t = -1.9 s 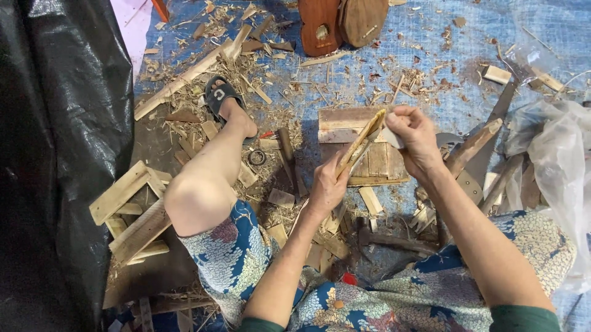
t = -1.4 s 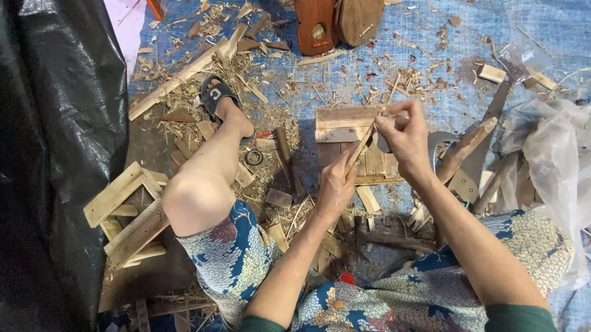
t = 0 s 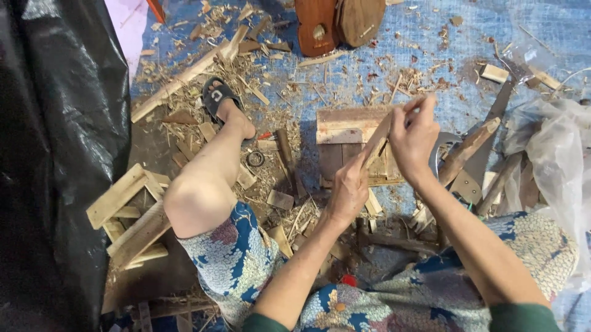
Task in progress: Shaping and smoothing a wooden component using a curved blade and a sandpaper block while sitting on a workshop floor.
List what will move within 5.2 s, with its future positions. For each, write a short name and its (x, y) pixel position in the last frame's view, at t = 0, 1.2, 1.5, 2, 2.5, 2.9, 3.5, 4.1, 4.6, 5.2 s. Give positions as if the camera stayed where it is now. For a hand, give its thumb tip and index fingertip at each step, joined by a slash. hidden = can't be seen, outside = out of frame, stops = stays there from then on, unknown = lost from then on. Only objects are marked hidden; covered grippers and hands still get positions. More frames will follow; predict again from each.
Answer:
right hand: (398, 110)/(405, 108) (386, 109)/(394, 126) (387, 109)/(403, 109) (397, 110)/(404, 108) (389, 111)/(400, 109) (388, 107)/(402, 106) (392, 107)/(405, 106) (388, 109)/(398, 109) (389, 110)/(399, 110) (390, 107)/(399, 105)

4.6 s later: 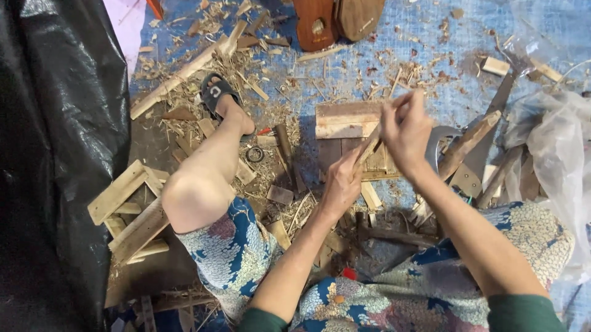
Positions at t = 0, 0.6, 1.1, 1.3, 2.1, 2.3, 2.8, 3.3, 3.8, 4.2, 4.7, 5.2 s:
small piece of sandpaper: (382, 129) (385, 125) (380, 127) (374, 130) (373, 132) (375, 129) (382, 123) (389, 119) (391, 118) (377, 131) (446, 115) (431, 131)
left hand: (358, 168)/(368, 142) (360, 166)/(368, 145) (359, 168)/(366, 146) (357, 165)/(366, 142) (355, 165)/(367, 141) (355, 164)/(364, 141) (356, 164)/(368, 141) (359, 164)/(369, 141) (357, 165)/(368, 143) (357, 165)/(366, 143) (345, 159)/(346, 153) (328, 148)/(316, 134)
right hand: (386, 104)/(396, 103) (387, 100)/(396, 98) (384, 102)/(394, 100) (380, 100)/(389, 102) (377, 103)/(386, 104) (377, 104)/(388, 103) (379, 103)/(392, 103) (385, 100)/(397, 100) (387, 99)/(399, 98) (378, 101)/(394, 103) (442, 93)/(449, 91) (428, 129)/(422, 132)

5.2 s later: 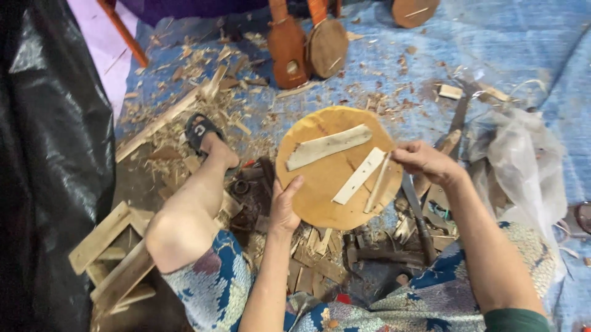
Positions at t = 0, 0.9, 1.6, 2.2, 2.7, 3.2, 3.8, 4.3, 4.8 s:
round wooden disc with braces: (339, 167) (348, 189) (355, 163) (331, 150) (334, 165) (341, 166) (347, 165) stops
small piece of sandpaper: (395, 153) (392, 156) (409, 153) (388, 153) (384, 150) (349, 147) (363, 138) (370, 146) (365, 141)
left hand: (304, 176)/(292, 165) (301, 177)/(298, 161) (307, 178)/(305, 166) (319, 184)/(312, 176) (330, 189)/(326, 173) (338, 197)/(334, 172) (337, 200)/(340, 179) stops
right hand: (392, 151)/(388, 155) (384, 154)/(388, 162) (403, 136)/(403, 142) (395, 131)/(389, 139) (379, 126)/(377, 130) (352, 127)/(357, 127) (358, 119)/(365, 131) (355, 125)/(365, 134) (365, 121)/(372, 130)

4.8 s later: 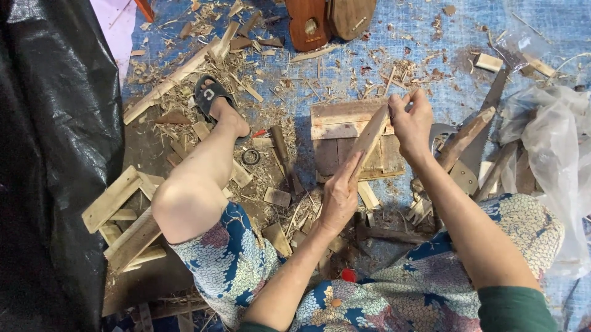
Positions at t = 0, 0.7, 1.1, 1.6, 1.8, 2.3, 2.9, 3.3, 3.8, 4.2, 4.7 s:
small piece of sandpaper: (392, 115) (389, 118) (374, 128) (381, 122) (385, 114) (382, 113) (377, 114) (373, 116) (383, 108) (383, 107) (373, 123)
right hand: (395, 92)/(402, 103) (391, 95)/(400, 101) (379, 105)/(390, 108) (379, 105)/(391, 106) (383, 101)/(394, 104) (380, 98)/(391, 103) (380, 95)/(390, 102) (376, 97)/(387, 103) (381, 92)/(389, 100) (380, 91)/(387, 99) (375, 102)/(387, 109)

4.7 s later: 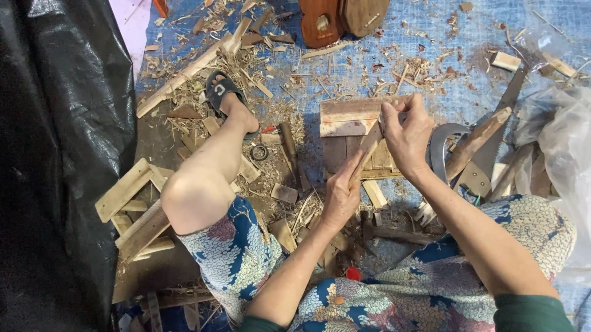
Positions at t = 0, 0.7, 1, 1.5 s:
small piece of sandpaper: (382, 124) (381, 123) (394, 114) (361, 140)
right hand: (385, 104)/(397, 111) (384, 102)/(391, 110) (396, 94)/(402, 102) (368, 116)/(376, 126)

